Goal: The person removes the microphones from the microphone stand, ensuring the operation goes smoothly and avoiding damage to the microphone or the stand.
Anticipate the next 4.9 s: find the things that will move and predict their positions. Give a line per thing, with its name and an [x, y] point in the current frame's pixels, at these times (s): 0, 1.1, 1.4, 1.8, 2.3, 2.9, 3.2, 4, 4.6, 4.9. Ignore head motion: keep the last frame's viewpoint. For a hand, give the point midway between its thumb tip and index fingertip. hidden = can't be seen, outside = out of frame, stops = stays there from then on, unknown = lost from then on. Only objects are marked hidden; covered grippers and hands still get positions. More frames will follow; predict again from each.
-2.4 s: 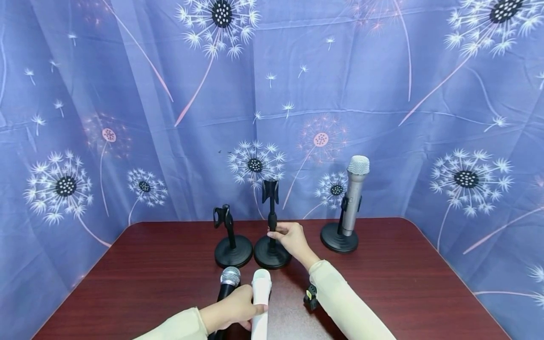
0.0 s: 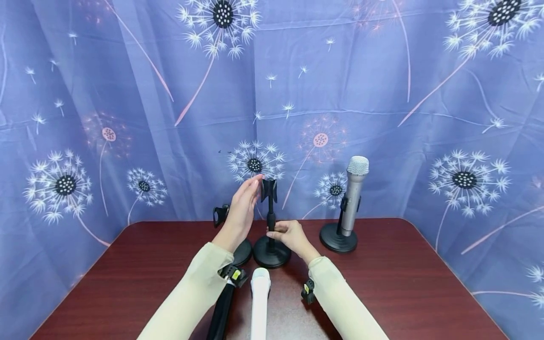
left hand: [263, 179] [274, 180] [274, 184] [273, 187] [273, 197] [273, 205] [273, 205] [272, 204] [265, 217] [267, 230]
right hand: [271, 232] [270, 232] [271, 230] [271, 231] [271, 232] [271, 232] [271, 232] [270, 232] [279, 235] [286, 236]

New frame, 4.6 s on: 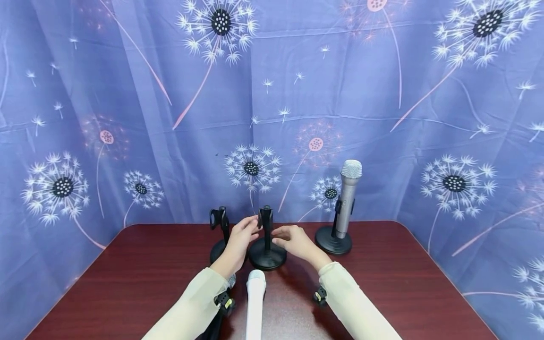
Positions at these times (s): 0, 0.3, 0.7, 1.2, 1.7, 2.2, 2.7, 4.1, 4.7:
silver microphone: [346, 198] [346, 198] [346, 198] [346, 198] [346, 198] [346, 198] [346, 198] [346, 198] [334, 204]
black microphone stand with ridged base: [334, 232] [334, 232] [334, 232] [334, 232] [334, 232] [334, 232] [334, 232] [332, 232] [323, 241]
left hand: [261, 219] [263, 232] [262, 243] [263, 247] [262, 250] [260, 251] [260, 251] [264, 254] [268, 249]
right hand: [274, 237] [281, 238] [294, 232] [324, 216] [370, 204] [364, 210] [353, 214] [337, 226] [327, 231]

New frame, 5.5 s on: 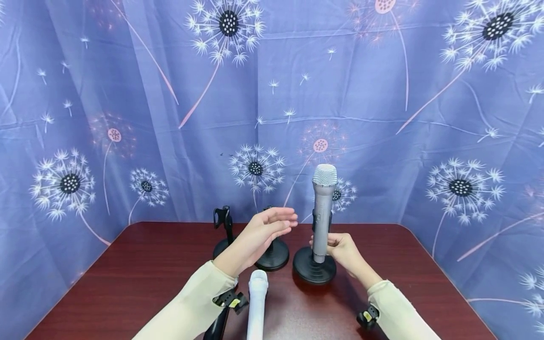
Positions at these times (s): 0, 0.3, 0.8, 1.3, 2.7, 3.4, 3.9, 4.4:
silver microphone: [322, 212] [315, 214] [306, 218] [304, 218] [296, 211] [295, 213] [292, 207] [288, 203]
black microphone stand with ridged base: [315, 255] [311, 260] [308, 264] [308, 263] stops
left hand: [295, 217] [306, 204] [312, 203] [309, 204] [303, 199] [302, 197] [296, 191] [293, 186]
right hand: [317, 242] [313, 246] [309, 249] [308, 248] [303, 247] stops

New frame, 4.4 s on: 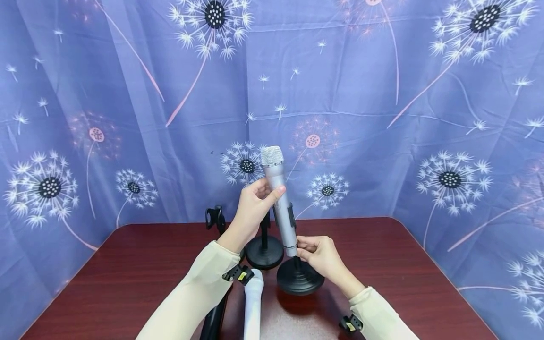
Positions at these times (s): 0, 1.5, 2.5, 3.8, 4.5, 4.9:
silver microphone: [281, 201] [277, 194] [275, 196] [274, 220] [282, 243] [287, 259]
black microphone stand with ridged base: [298, 263] [296, 265] [296, 259] [300, 252] [299, 241] [300, 238]
left hand: [286, 183] [285, 192] [283, 198] [279, 211] [286, 227] [292, 243]
right hand: [296, 245] [292, 246] [293, 242] [302, 236] [299, 228] [300, 226]

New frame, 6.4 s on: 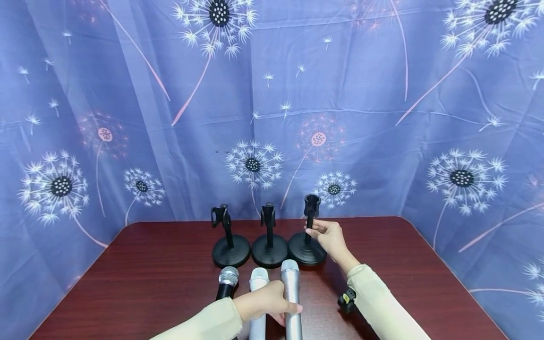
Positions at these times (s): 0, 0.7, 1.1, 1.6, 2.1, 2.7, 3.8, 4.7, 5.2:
left hand: [299, 307] [301, 312] [301, 312] [301, 312] [298, 305] [301, 255] [319, 204] [318, 210] [318, 214]

